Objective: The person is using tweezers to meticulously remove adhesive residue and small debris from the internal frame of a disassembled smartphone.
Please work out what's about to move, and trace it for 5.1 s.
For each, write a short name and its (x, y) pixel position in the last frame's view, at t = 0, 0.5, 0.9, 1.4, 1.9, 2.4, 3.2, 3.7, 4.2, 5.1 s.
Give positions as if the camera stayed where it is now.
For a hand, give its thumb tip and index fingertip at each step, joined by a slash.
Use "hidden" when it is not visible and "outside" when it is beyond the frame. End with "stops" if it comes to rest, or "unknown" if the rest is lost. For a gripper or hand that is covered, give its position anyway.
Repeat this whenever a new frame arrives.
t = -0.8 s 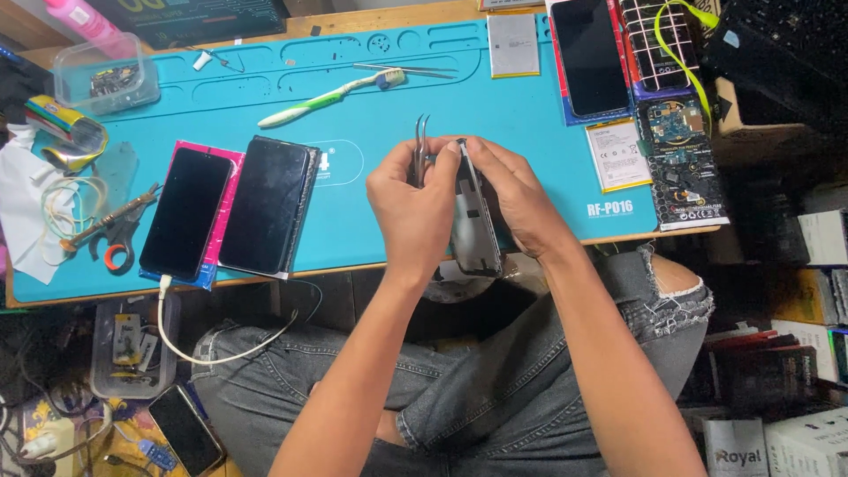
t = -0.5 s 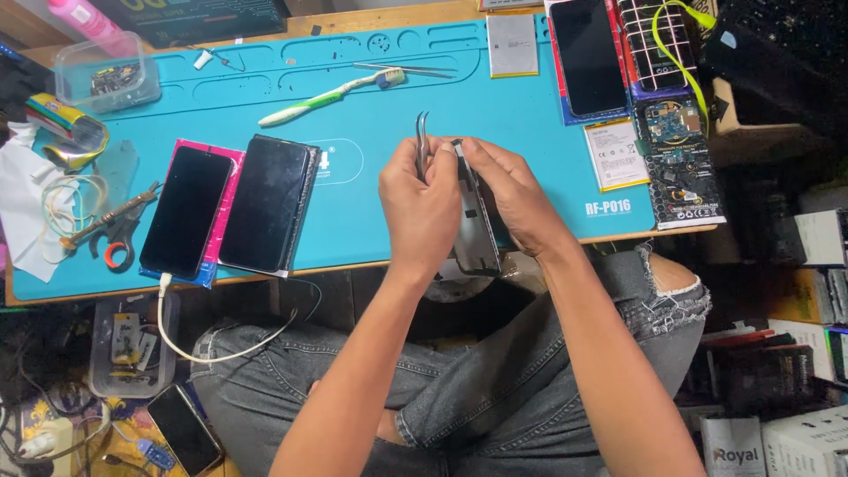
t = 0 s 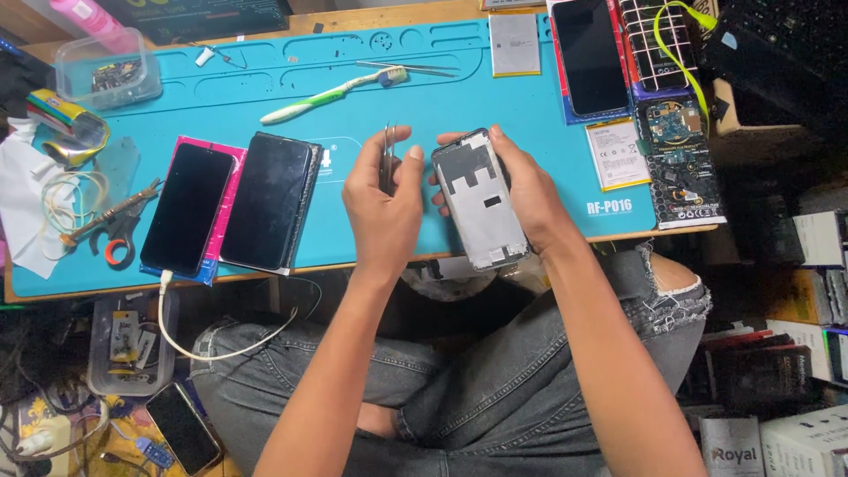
curved metal tweezers: (388, 159) (407, 181) (414, 179) (415, 181) (413, 184) (410, 185) (411, 186) (401, 183) (406, 179) (407, 177)
left hand: (411, 151)/(411, 138) (424, 168)/(427, 152) (430, 173)/(442, 156) (433, 172)/(451, 157) (433, 175)/(448, 159) (429, 176)/(438, 158) (432, 174)/(446, 159) (415, 165)/(428, 156) (431, 175)/(430, 166) (426, 174)/(429, 174)
right hand: (480, 129)/(431, 139) (479, 124)/(433, 136) (480, 119)/(439, 141) (484, 121)/(442, 148) (479, 122)/(440, 150) (485, 123)/(444, 145) (484, 126)/(443, 149) (490, 131)/(440, 144) (476, 139)/(431, 154) (460, 139)/(432, 150)

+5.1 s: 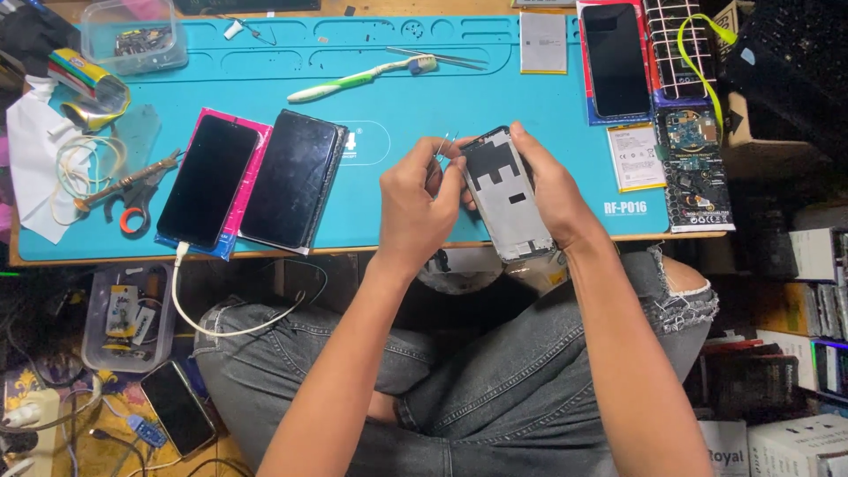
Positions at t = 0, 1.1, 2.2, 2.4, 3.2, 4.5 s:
disassembled smartphone frame: (506, 195) (503, 195) (506, 193) (515, 189) (535, 176) (567, 177)
curved metal tweezers: (435, 164) (430, 163) (414, 166) (402, 212) (424, 264) (435, 263)
left hand: (453, 163)/(458, 162) (455, 161)/(447, 153) (422, 161)/(425, 167) (421, 210)/(427, 208) (450, 260)/(442, 267) (461, 263)/(456, 270)
right hand: (497, 128)/(461, 139) (503, 125)/(467, 140) (506, 125)/(454, 144) (523, 120)/(464, 137) (562, 104)/(491, 117) (623, 111)/(544, 102)

